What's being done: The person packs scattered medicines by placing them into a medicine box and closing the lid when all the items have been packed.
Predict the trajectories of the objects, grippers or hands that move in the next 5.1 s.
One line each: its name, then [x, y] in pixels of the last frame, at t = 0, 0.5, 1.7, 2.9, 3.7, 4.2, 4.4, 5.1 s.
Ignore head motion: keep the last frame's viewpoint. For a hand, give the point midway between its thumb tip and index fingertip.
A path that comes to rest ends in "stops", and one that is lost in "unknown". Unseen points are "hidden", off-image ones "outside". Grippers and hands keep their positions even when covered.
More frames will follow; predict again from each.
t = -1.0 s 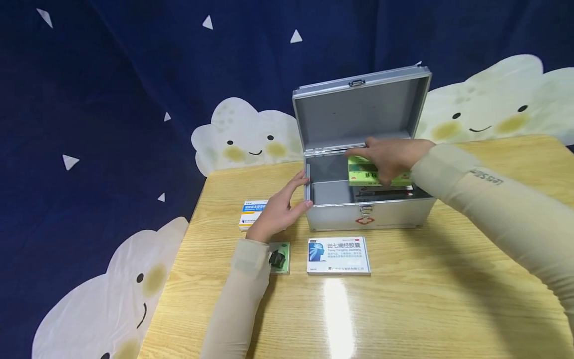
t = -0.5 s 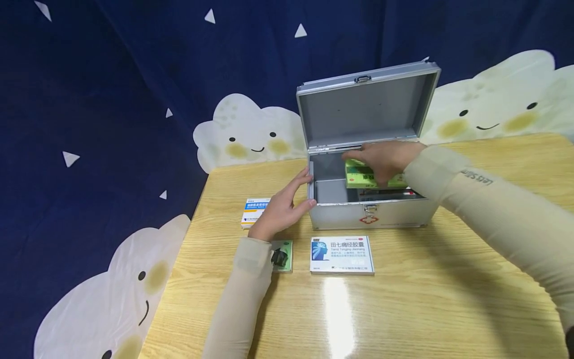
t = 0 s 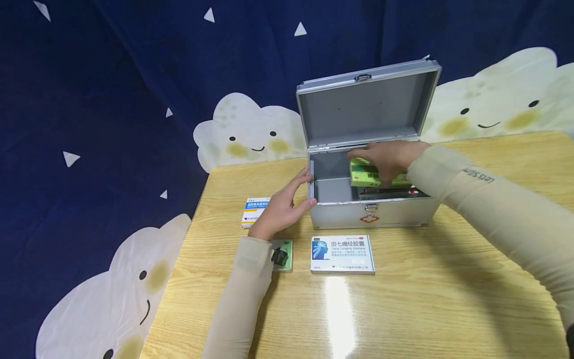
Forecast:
right hand: [370, 171] [373, 172] [374, 171] [374, 164] [385, 211] [387, 242] [387, 245] [369, 248]

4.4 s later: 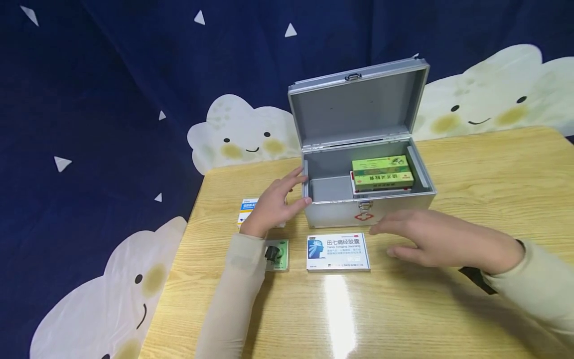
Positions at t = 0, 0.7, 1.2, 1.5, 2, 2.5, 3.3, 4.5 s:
right hand: [380, 242] [363, 246] [348, 247] [343, 247] [338, 248] [338, 255] [340, 257] [343, 256]

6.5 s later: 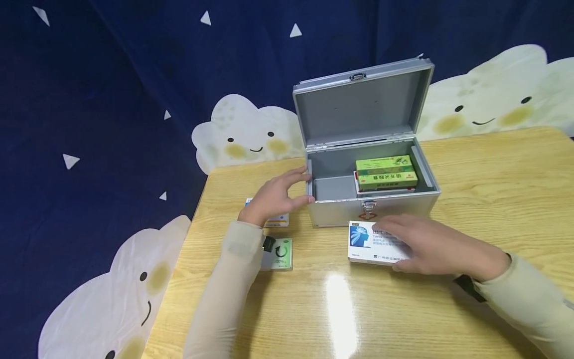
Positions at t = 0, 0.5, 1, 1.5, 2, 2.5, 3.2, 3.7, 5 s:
white medicine carton with blue head picture: [381, 242] [382, 237] [383, 238] [387, 237] [391, 230] [389, 220] [390, 205] [396, 195] [395, 172]
right hand: [386, 245] [387, 240] [388, 242] [393, 241] [397, 234] [395, 225] [396, 210] [402, 200] [399, 175]

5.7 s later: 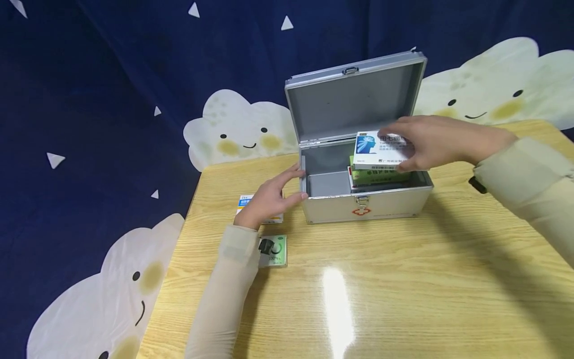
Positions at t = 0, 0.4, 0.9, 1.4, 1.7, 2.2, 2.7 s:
white medicine carton with blue head picture: [387, 150] [381, 154] [380, 163] stops
right hand: [389, 153] [383, 155] [379, 164] [380, 167] [378, 165] [377, 165] [382, 166]

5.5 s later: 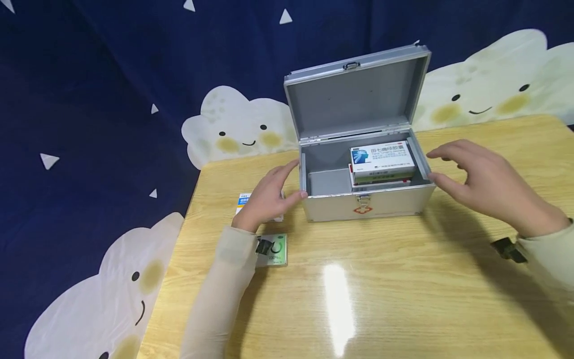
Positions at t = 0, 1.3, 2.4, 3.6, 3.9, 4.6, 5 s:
left hand: [305, 175] [287, 215] [279, 225] [277, 229] [276, 231] [268, 244] [270, 246]
right hand: [431, 167] [420, 161] [417, 166] [419, 164] [418, 164] [417, 166] [417, 169]

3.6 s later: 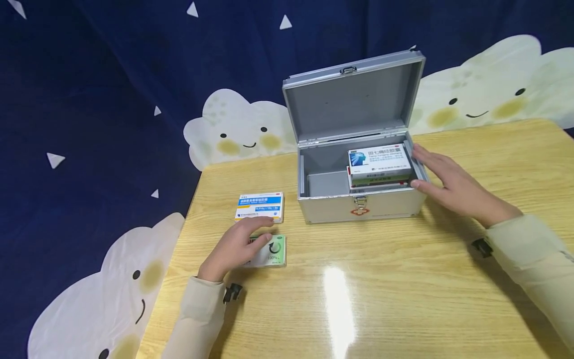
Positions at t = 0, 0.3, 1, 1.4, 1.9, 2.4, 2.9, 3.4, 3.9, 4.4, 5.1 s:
left hand: [275, 229] [274, 231] [267, 244] [269, 246] [273, 254] [272, 253] [272, 252] [272, 251] [274, 246] [271, 234] [270, 232]

